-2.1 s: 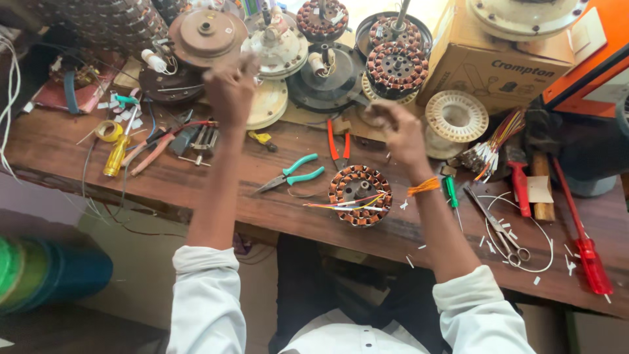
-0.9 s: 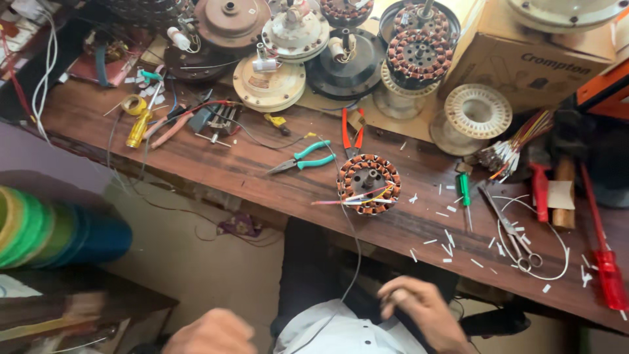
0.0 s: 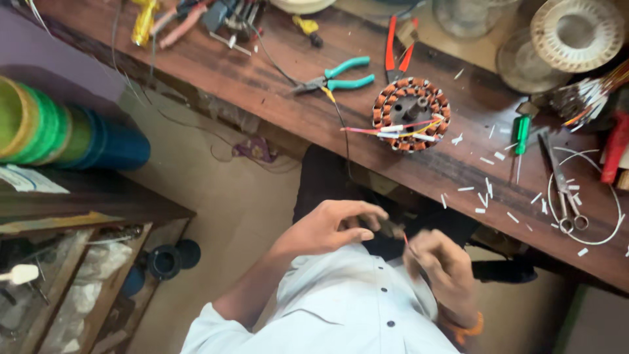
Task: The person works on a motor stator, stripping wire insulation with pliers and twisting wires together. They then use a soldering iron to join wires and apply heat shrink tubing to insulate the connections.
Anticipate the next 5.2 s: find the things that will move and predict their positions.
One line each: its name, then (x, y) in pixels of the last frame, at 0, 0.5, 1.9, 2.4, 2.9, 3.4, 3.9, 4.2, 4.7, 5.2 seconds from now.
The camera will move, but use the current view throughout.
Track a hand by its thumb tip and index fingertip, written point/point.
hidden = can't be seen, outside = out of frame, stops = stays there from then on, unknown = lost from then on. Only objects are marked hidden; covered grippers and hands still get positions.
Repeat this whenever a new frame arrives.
thin grey wire with yellow tape splice: (328, 94) (318, 109) (313, 107) (317, 107) (318, 109) (317, 112) (310, 115) (312, 114) (319, 110) (314, 118)
left hand: (369, 235)/(382, 215) (375, 223)/(379, 220) (420, 200)/(407, 211) (378, 193)/(370, 191) (385, 202)/(381, 197) (384, 204)/(381, 198) (388, 190)/(378, 195) (383, 188)/(373, 196) (380, 208)/(378, 202) (378, 201)/(378, 199)
right hand: (426, 256)/(423, 260) (392, 233)/(393, 228) (412, 215)/(421, 210) (384, 195)/(388, 192) (394, 211)/(393, 205) (388, 203)/(384, 211) (388, 200)/(391, 192) (385, 199)/(391, 190) (388, 210)/(377, 217) (389, 208)/(387, 210)

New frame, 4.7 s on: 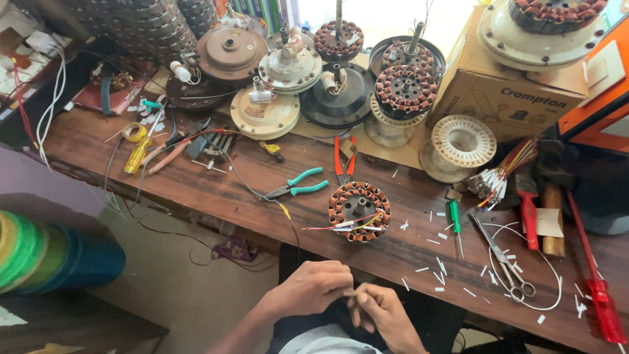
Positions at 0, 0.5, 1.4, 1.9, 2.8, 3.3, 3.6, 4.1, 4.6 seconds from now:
left hand: (347, 296)/(344, 290) (344, 289)/(343, 287) (323, 242)/(322, 238) (313, 236)/(315, 233) (320, 231)/(319, 227) (317, 233)/(318, 208) (311, 236)/(318, 226) (319, 234)/(317, 238) (317, 238)/(318, 234)
right hand: (358, 296)/(350, 304) (358, 293)/(357, 297) (340, 252)/(340, 240) (327, 236)/(323, 226) (330, 242)/(327, 229) (325, 246)/(325, 233) (332, 233)/(330, 228) stops

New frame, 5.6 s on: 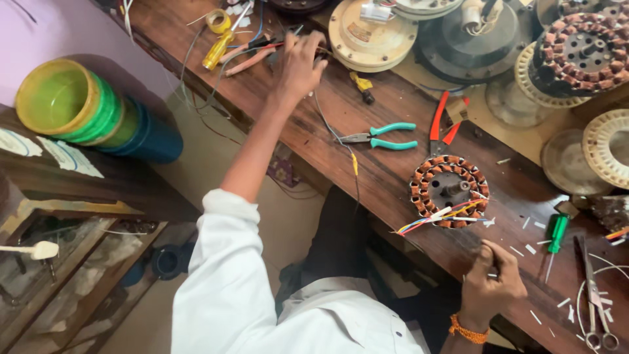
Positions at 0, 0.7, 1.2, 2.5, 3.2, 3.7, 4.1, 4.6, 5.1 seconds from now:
copper-wound stator with coloured lead wires: (449, 191) (449, 191) (449, 191) (418, 170) (412, 168) stops
yellow-taped soldering tool with red and grey cable: (363, 86) (392, 83) (454, 274) (476, 213) (479, 245) (444, 222) (433, 212) (456, 224) (477, 227)
left hand: (333, 58)/(329, 31) (312, 100)/(312, 59) (360, 295)/(373, 312) (392, 164)/(401, 131) (343, 225)/(356, 208) (334, 264)/(339, 245) (339, 212)/(349, 188) (388, 210)/(395, 169) (398, 181)/(399, 166)
right hand: (488, 245)/(487, 245) (489, 255)/(486, 252) (426, 320)/(383, 270) (468, 209)/(448, 198) (443, 244)/(468, 214) (442, 229)/(445, 216) (433, 218)/(440, 209) (454, 229)/(454, 220) (476, 229)/(477, 222)

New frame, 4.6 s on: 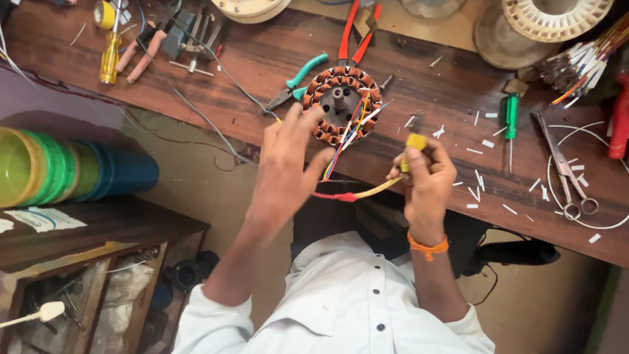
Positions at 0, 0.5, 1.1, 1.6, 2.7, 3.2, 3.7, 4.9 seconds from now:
yellow-taped soldering tool with red and grey cable: (415, 144) (435, 139) (428, 140) (430, 139) (433, 137) (409, 120) stops
left hand: (331, 157)/(318, 113) (332, 124)/(326, 108) (360, 114)/(353, 103) (351, 126)/(351, 120) (379, 109)/(381, 101) (380, 112)/(376, 106) (384, 108)/(372, 111) (386, 106)/(372, 112)
right hand: (410, 150)/(409, 141) (430, 141)/(430, 134) (423, 142)/(423, 134) (424, 141)/(425, 133) (429, 137)/(429, 129) (406, 125)/(403, 119) (404, 126)/(401, 126) (406, 123)/(401, 128)

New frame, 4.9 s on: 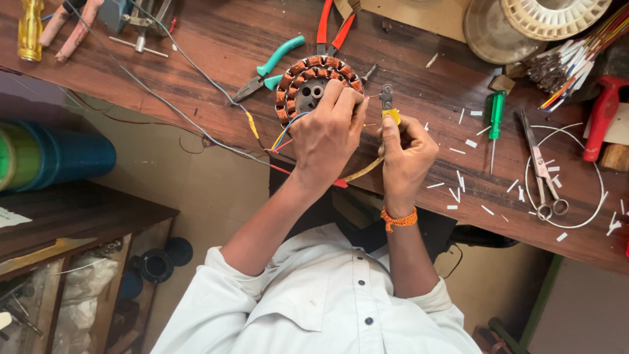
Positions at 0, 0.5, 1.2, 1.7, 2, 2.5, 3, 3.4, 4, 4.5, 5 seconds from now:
yellow-taped soldering tool with red and grey cable: (390, 116) (389, 116) (390, 117) (388, 115) (388, 115) (389, 115) (388, 115) (389, 114) (389, 115) (404, 112) (405, 114)
left hand: (367, 100)/(353, 106) (368, 100)/(352, 106) (368, 100)/(353, 105) (367, 99)/(352, 105) (368, 99)/(352, 107) (368, 100)/(352, 105) (368, 96)/(351, 106) (369, 97)/(352, 106) (367, 101)/(352, 103) (361, 103)/(356, 92) (358, 115)/(355, 108)
right hand: (388, 118)/(382, 122) (386, 118)/(381, 123) (388, 117)/(381, 123) (387, 117)/(381, 122) (387, 117)/(380, 123) (387, 116)/(380, 123) (385, 117)/(380, 123) (386, 116)/(381, 122) (386, 116)/(381, 120) (402, 112)/(394, 115) (404, 116)/(395, 118)

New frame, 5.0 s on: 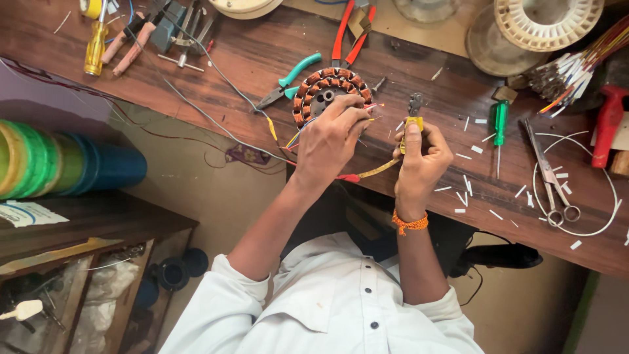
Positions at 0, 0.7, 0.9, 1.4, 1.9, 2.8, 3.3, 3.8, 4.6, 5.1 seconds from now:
yellow-taped soldering tool with red and grey cable: (414, 123) (397, 132) stops
right hand: (413, 124)/(405, 127) (397, 134)/(392, 135) (399, 136)/(395, 138) (397, 135)/(392, 138) stops

